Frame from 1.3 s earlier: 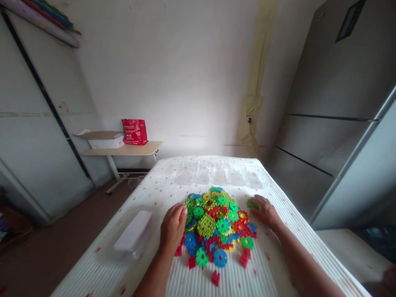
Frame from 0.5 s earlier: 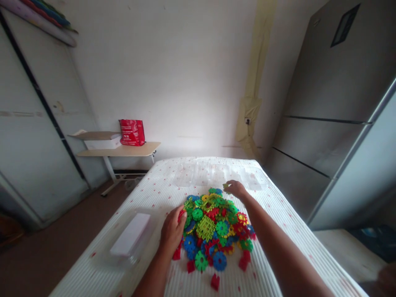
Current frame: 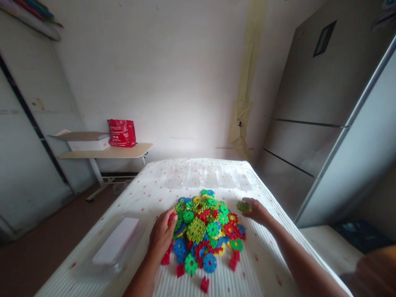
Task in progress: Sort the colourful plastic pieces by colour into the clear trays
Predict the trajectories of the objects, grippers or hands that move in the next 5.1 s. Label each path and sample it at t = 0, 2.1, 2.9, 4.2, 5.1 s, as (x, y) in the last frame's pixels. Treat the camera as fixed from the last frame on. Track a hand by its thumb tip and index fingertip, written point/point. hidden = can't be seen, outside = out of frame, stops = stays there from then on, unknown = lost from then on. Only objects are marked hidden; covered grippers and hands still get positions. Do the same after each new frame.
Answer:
lime green plastic gear pieces: (244, 206) hidden (244, 184) stops

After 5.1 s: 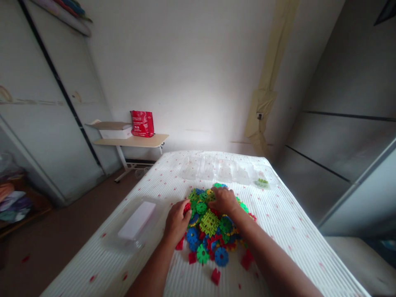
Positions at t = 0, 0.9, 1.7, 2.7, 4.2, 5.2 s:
red plastic pieces: (187, 207) (187, 208) (186, 207) (187, 208) (177, 227) (179, 187)
small lime green plastic piece: (211, 196) (219, 193) (261, 178) hidden hidden hidden
left hand: (188, 210)/(190, 200) (188, 209)/(190, 200) (188, 209)/(189, 200) (181, 205)/(185, 198) (172, 233)/(180, 217) (176, 195)/(182, 180)
right hand: (210, 203)/(213, 193) (219, 197)/(220, 185) (265, 179)/(262, 168) (258, 206)/(254, 206) stops

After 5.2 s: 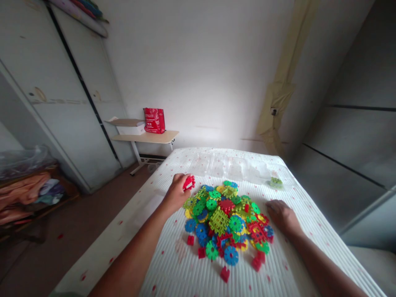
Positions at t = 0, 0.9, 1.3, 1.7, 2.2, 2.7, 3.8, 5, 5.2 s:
red plastic pieces: (189, 182) (201, 169) stops
left hand: (186, 191)/(192, 176) (196, 182)/(202, 175) (191, 196)/(197, 191) stops
right hand: (270, 207)/(265, 207) (269, 207)/(265, 208) (268, 207)/(265, 208) (269, 207)/(265, 208) (269, 207)/(265, 208) (269, 207)/(265, 208) (251, 216)/(245, 201) (240, 212)/(235, 196) (246, 202)/(244, 191)

